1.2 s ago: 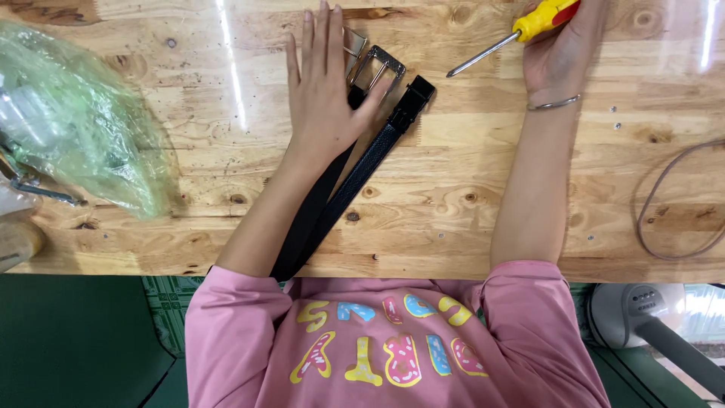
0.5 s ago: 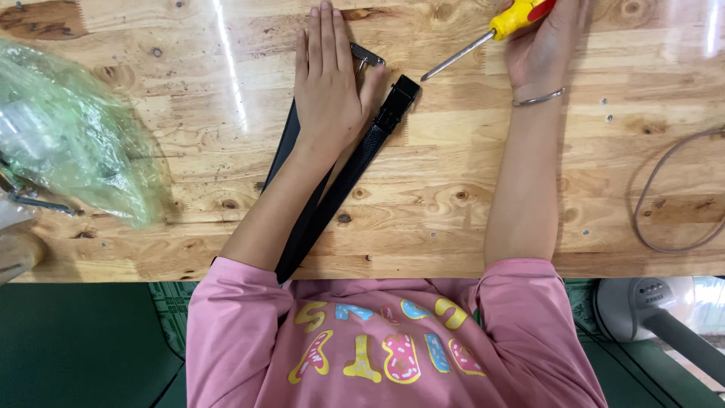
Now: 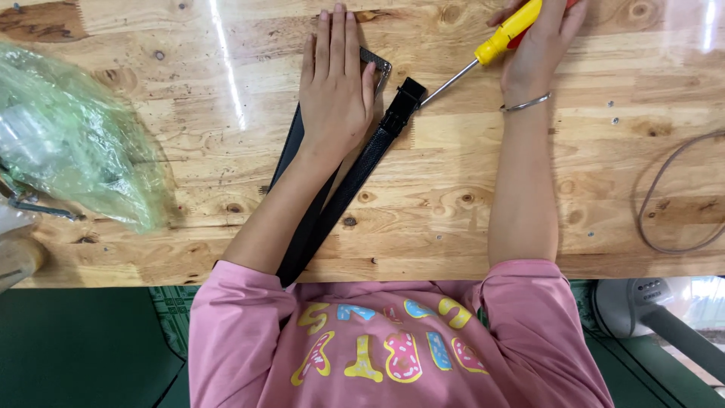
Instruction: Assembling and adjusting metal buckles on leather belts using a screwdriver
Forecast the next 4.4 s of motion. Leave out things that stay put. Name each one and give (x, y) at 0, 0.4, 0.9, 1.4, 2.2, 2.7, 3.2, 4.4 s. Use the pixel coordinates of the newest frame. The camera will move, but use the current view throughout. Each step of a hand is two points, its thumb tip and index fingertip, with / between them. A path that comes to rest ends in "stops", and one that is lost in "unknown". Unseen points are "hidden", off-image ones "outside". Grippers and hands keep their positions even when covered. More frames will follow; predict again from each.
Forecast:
yellow and red screwdriver: (494, 45) (492, 35) (550, 38) (542, 37) stops
black leather belt with black buckle: (362, 168) (355, 163) (356, 177) (354, 182) stops
left hand: (374, 62)/(352, 15) (374, 63)/(365, 13) (409, 121)/(399, 69) (417, 140)/(406, 79) (428, 135)/(412, 72) (419, 142)/(405, 83) (416, 149)/(401, 88) (392, 134)/(406, 82)

